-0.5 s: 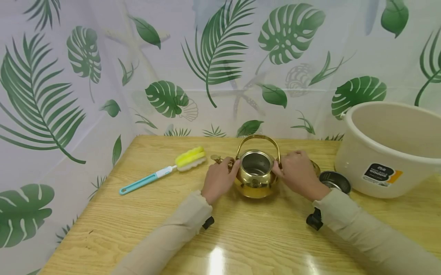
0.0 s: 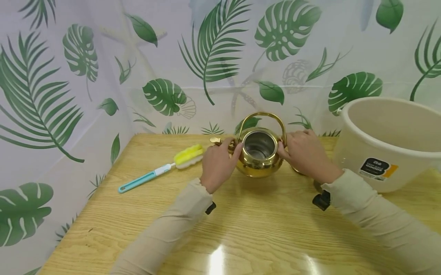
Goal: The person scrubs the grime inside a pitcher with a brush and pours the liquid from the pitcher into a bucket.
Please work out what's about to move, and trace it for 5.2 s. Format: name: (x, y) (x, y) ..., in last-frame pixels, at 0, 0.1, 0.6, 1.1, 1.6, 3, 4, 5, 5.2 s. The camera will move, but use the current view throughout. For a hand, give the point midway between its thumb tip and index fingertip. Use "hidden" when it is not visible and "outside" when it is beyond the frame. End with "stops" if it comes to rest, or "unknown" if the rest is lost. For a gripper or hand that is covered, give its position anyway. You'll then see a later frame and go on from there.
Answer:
gold metal teapot: (260, 154) (262, 154) (288, 128) (333, 97) (384, 83) (409, 96) (413, 93) (427, 87) (431, 83)
left hand: (244, 140) (247, 140) (268, 118) (307, 90) (350, 75) (373, 93) (372, 95) (378, 97) (379, 95)
right hand: (288, 145) (290, 144) (319, 123) (372, 97) (413, 83) (435, 104) (440, 105) outside outside

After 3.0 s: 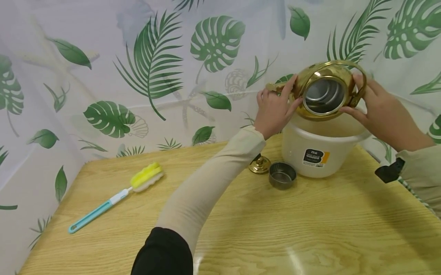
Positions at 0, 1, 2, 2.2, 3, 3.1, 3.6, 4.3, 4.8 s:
gold metal teapot: (324, 92) (325, 89) (333, 83) (335, 79) (337, 70) (337, 69) (339, 67) (342, 64) (343, 61)
left hand: (299, 91) (299, 94) (304, 95) (304, 92) (304, 88) (304, 88) (306, 86) (306, 83) (306, 82)
right hand: (342, 95) (345, 96) (351, 98) (353, 95) (354, 91) (354, 90) (356, 89) (358, 85) (360, 84)

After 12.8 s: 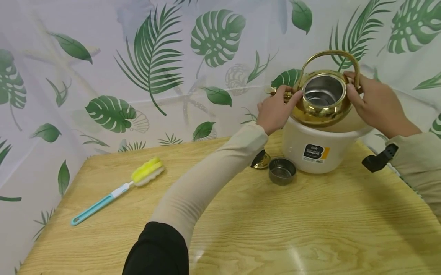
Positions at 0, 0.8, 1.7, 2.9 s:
gold metal teapot: (322, 99) (294, 102) (218, 152) (206, 162)
left hand: (298, 95) (268, 96) (203, 144) (195, 154)
right hand: (343, 83) (318, 84) (238, 135) (225, 146)

